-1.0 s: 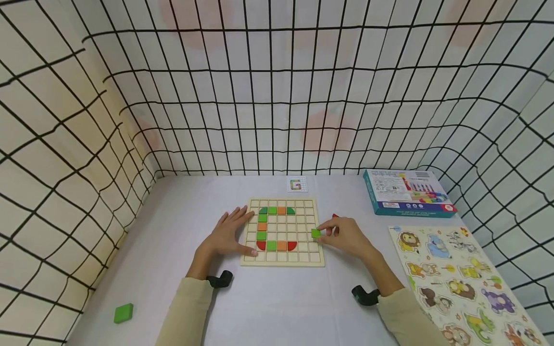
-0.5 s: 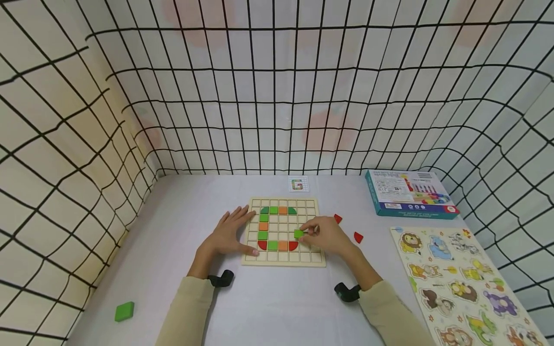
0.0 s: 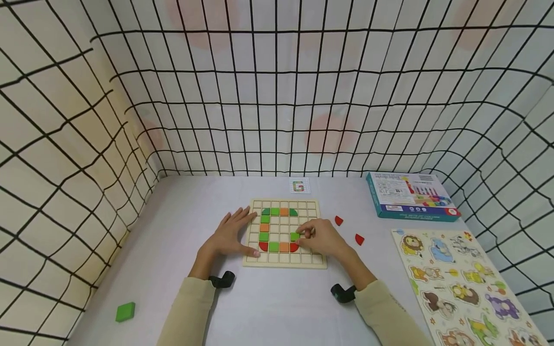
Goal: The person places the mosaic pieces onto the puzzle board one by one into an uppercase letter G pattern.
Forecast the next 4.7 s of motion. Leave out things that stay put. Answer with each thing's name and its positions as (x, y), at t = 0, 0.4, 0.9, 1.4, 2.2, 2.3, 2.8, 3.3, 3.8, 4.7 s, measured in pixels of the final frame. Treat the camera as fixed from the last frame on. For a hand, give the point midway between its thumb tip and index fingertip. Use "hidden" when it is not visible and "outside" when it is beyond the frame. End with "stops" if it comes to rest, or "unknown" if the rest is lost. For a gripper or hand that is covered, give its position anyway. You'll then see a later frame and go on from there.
red quarter-circle tile: (359, 239) (359, 239) (359, 239) (358, 239) (356, 239) (351, 238) (343, 237) (340, 237) (335, 234) (307, 227)
right hand: (300, 238) (299, 237) (309, 235) (341, 231) (359, 238) (356, 239) (350, 238) (344, 238) (340, 234) (311, 229)

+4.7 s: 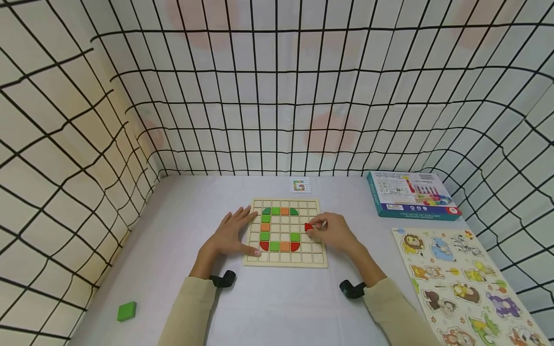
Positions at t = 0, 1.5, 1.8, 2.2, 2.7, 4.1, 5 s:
red quarter-circle tile: (308, 227) (294, 228) stops
red quarter-circle tile: (340, 220) (340, 220) (340, 220) (340, 220) (340, 220) (335, 220) (303, 222)
right hand: (312, 229) (299, 228) (303, 226) (325, 223) (346, 222) (341, 220) (308, 222)

